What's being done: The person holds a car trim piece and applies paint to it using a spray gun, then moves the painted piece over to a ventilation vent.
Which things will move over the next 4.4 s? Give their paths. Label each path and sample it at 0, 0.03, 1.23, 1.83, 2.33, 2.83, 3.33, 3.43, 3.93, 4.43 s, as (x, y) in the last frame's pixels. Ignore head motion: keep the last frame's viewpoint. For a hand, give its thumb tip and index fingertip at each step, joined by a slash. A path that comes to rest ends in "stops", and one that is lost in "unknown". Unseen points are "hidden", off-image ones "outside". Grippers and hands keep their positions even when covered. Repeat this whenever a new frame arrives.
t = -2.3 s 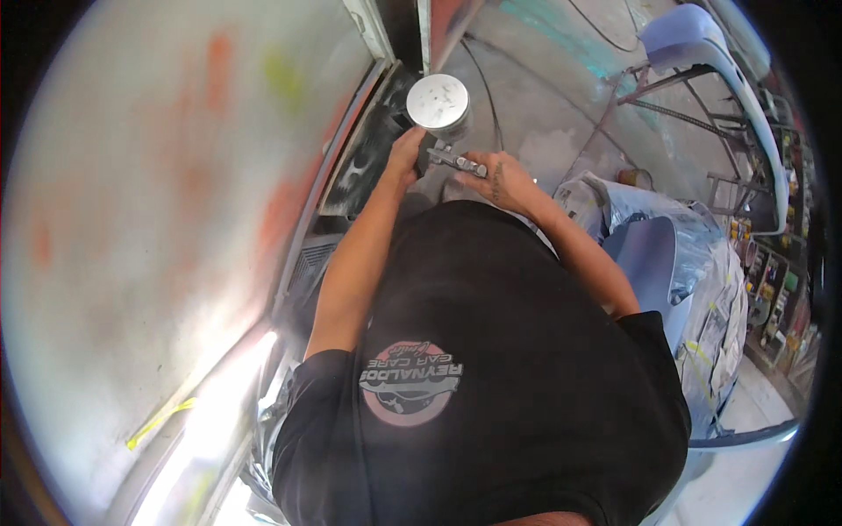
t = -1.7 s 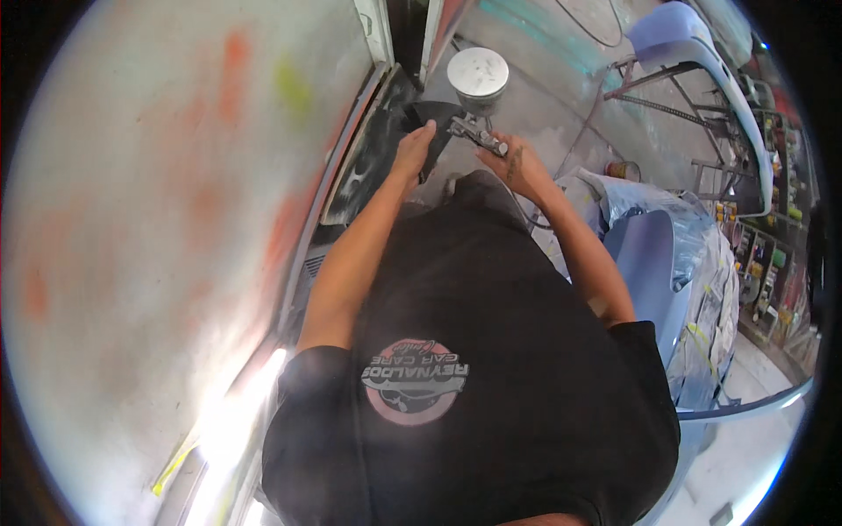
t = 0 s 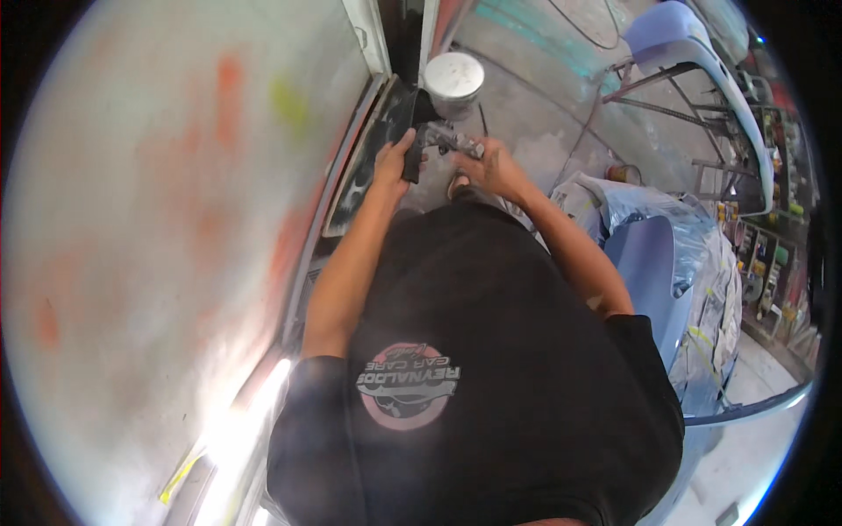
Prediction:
metal spray gun with paint cup: (450, 124) (454, 121) (454, 109) (452, 105) (449, 102) (458, 94) (463, 92) (465, 93) (472, 96) (468, 101)
curved black plastic car trim piece: (417, 126) (417, 125) (428, 146) (409, 131) (401, 131) (400, 132) (409, 135) (410, 136) (404, 126) (402, 117)
left hand: (412, 134)/(414, 140) (413, 135)/(416, 141) (422, 160)/(422, 158) (417, 162)/(403, 146) (409, 165)/(395, 149) (405, 172)/(389, 153) (404, 180)/(389, 154) (404, 180)/(390, 154) (396, 170)/(388, 150) (393, 157)/(391, 142)
right hand: (456, 160)/(459, 150) (456, 158)/(459, 148) (456, 139)/(462, 134) (450, 137)/(459, 141) (447, 136)/(458, 141) (451, 124)/(462, 126) (453, 123)/(467, 127) (456, 121)/(470, 127) (463, 125)/(479, 133) (463, 132)/(474, 137)

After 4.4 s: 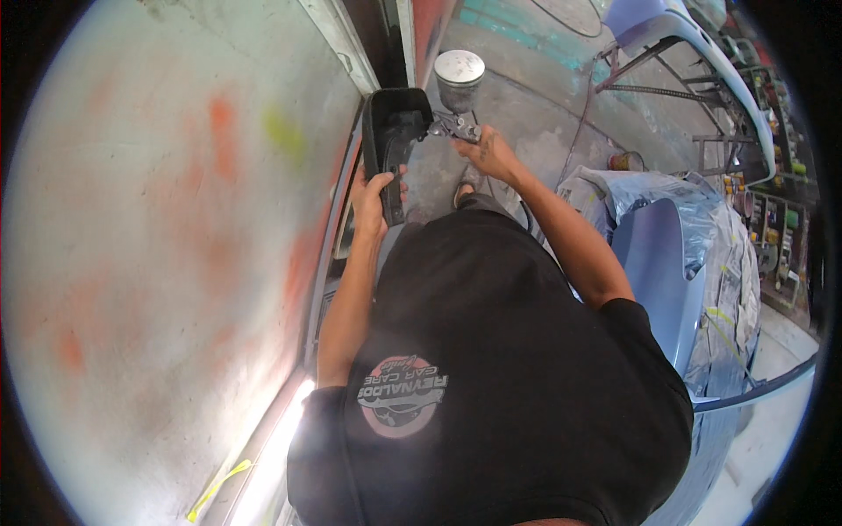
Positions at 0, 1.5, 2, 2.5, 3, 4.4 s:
metal spray gun with paint cup: (457, 112) (435, 120) (415, 149) (416, 148) (419, 158) (421, 169)
curved black plastic car trim piece: (393, 135) (378, 138) (381, 144) (382, 144) (389, 157) (412, 187)
left hand: (390, 175)/(386, 161) (368, 171)/(378, 163) (399, 160)/(401, 151) (406, 170)/(391, 161) (413, 188)/(401, 178) (406, 175)/(409, 164)
right hand: (456, 143)/(468, 147) (441, 156)/(445, 148) (437, 182)/(438, 163) (437, 182)/(439, 166) (441, 191)/(446, 179) (448, 194)/(450, 184)

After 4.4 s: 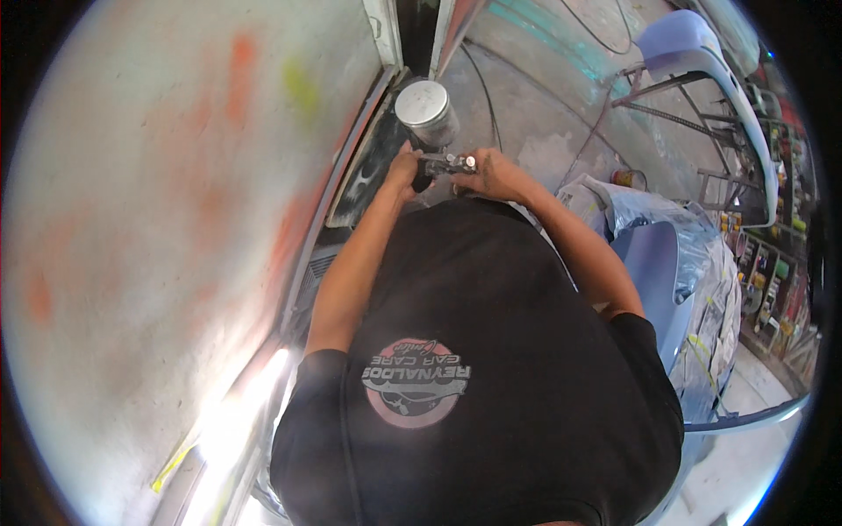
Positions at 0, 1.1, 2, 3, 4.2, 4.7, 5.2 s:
metal spray gun with paint cup: (437, 147) (446, 125) (464, 108) (453, 120) (457, 122) (450, 131) (449, 117)
curved black plastic car trim piece: (421, 164) (436, 154) (454, 159) (440, 152) (427, 138) (417, 135) (426, 132)
left hand: (418, 151)/(422, 140) (438, 175)/(440, 157) (451, 191)/(452, 168) (438, 187)/(429, 157) (422, 177)/(411, 148) (417, 169)/(401, 142) (421, 179)/(412, 143)
right hand: (461, 177)/(463, 167) (451, 157)/(458, 148) (462, 138)/(473, 128) (458, 151)/(463, 137) (463, 153)/(469, 145) (459, 162)/(466, 157) (454, 149)/(460, 138)

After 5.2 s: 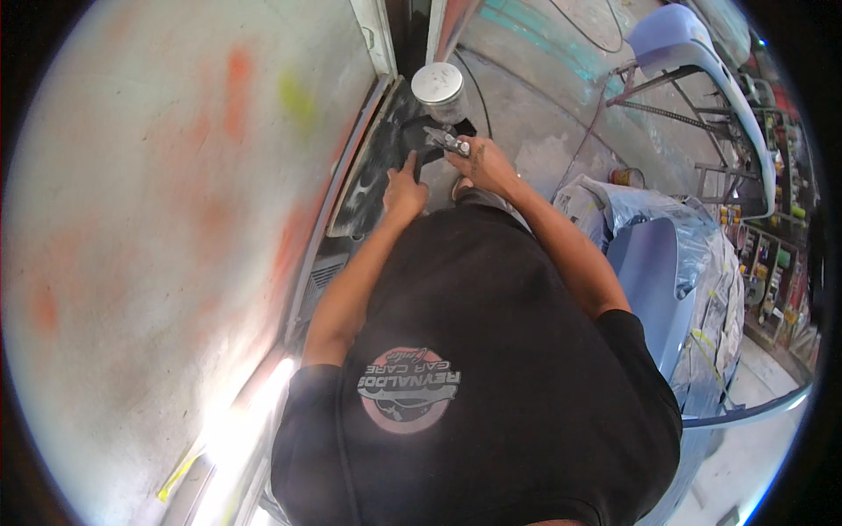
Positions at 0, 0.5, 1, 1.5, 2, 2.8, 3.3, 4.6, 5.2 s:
metal spray gun with paint cup: (445, 125) (447, 124) (457, 119) (457, 111) (458, 109) (465, 105) (461, 114) (463, 110) (464, 101)
curved black plastic car trim piece: (422, 141) (426, 138) (420, 131) (413, 130) (412, 132) (411, 136) (407, 135) (407, 138) (409, 131)
left hand: (419, 187)/(409, 152) (418, 186)/(410, 153) (402, 178)/(403, 142) (392, 179)/(401, 143) (390, 178)/(402, 145) (385, 191)/(383, 152) (382, 190)/(377, 153) (385, 194)/(379, 158) (388, 183)/(395, 151)
right hand: (451, 157)/(456, 145) (452, 158)/(458, 149) (459, 151)/(467, 143) (454, 144)/(463, 141) (456, 140)/(464, 138) (462, 140)/(479, 138) (462, 144)/(481, 143) (465, 143)/(477, 143) (458, 131)/(467, 133)

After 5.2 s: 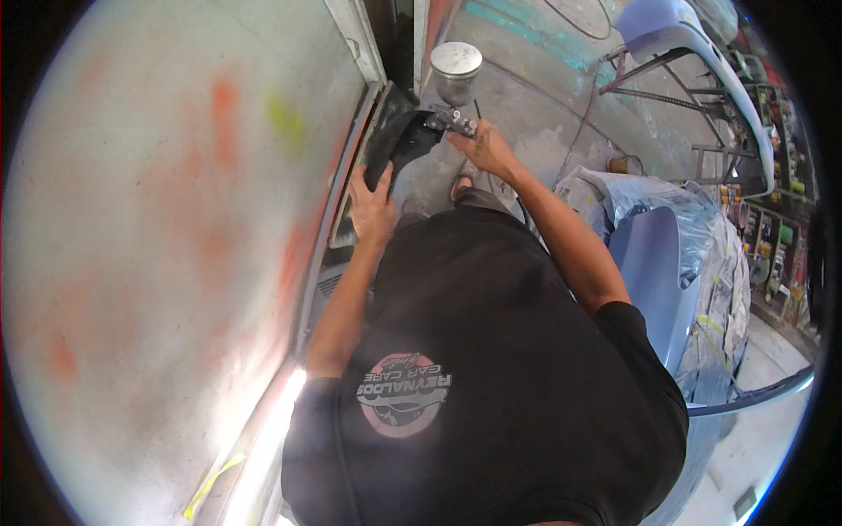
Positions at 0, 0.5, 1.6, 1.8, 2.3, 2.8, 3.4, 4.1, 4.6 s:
metal spray gun with paint cup: (455, 107) (465, 91) (459, 107) (458, 114) (428, 153) (446, 158) (461, 142) (481, 145) (466, 152)
curved black plastic car trim piece: (403, 141) (400, 130) (390, 139) (390, 139) (409, 155) (416, 143) (417, 135) (401, 204) (385, 238)
left hand: (386, 194)/(390, 162) (393, 185)/(397, 154) (380, 196)/(364, 163) (382, 197)/(364, 164) (407, 172)/(400, 159) (424, 175)/(424, 162) (415, 165)/(420, 164) (366, 240)/(378, 228) (337, 251)/(349, 245)
right hand: (451, 138)/(461, 139) (452, 117)/(464, 134) (456, 141)/(471, 146) (457, 147)/(470, 147) (447, 187)/(453, 176) (465, 190)/(466, 180) (464, 178)/(468, 174) (486, 183)/(491, 185) (480, 192)/(480, 182)

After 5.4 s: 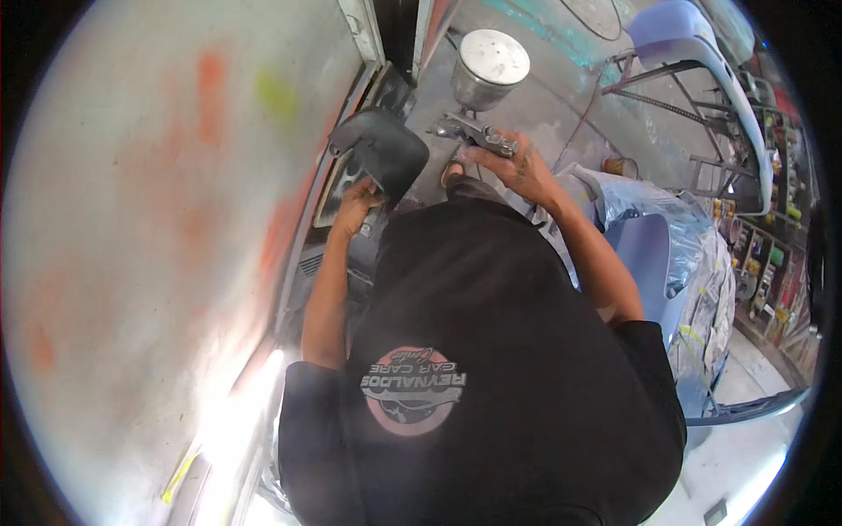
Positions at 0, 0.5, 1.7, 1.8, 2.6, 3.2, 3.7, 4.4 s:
metal spray gun with paint cup: (476, 114) (477, 125) (450, 151) (443, 155) (489, 101) (466, 150) (434, 163) (438, 159)
curved black plastic car trim piece: (385, 150) (373, 146) (353, 223) (342, 256) (344, 243) (332, 221) (379, 164) (393, 167)
left hand: (380, 198)/(384, 186) (366, 186)/(370, 177) (339, 249)/(333, 241) (329, 264)/(325, 257) (318, 265)/(316, 258) (311, 246)/(313, 235) (379, 181)/(391, 183) (400, 179)/(400, 185)
right hand: (472, 166)/(473, 148) (479, 171)/(475, 155) (459, 186)/(473, 160) (455, 187)/(467, 163) (488, 142)/(498, 152) (476, 194)/(477, 175) (450, 204)/(457, 178) (464, 197)/(466, 161)

